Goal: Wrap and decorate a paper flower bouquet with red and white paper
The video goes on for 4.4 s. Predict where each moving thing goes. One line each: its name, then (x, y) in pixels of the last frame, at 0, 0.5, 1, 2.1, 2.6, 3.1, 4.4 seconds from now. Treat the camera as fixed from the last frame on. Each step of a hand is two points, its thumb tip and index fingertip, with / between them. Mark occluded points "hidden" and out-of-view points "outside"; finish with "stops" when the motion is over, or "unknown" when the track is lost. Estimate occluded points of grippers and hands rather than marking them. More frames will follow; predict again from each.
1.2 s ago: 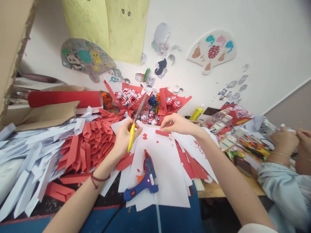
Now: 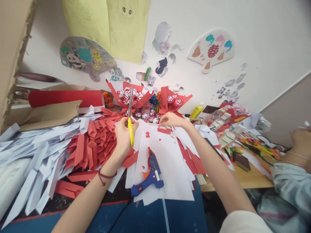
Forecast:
yellow-handled scissors: (130, 120) (134, 122) (135, 122) (135, 122) (141, 124) (138, 122) (149, 130)
small red paper strip: (164, 131) (164, 131) (161, 131) (151, 131) (149, 128) (151, 125) (167, 112)
left hand: (137, 123)/(134, 124) (140, 126)/(138, 127) (141, 127)/(139, 127) (141, 127)/(139, 128) (150, 129)/(145, 127) (151, 126)/(144, 126) (154, 131)/(148, 131)
right hand: (160, 126)/(160, 126) (166, 141)/(167, 144) (160, 142)/(159, 138) (148, 136)/(148, 133) (151, 131)/(151, 129) (152, 128)/(151, 127) (166, 120)/(165, 119)

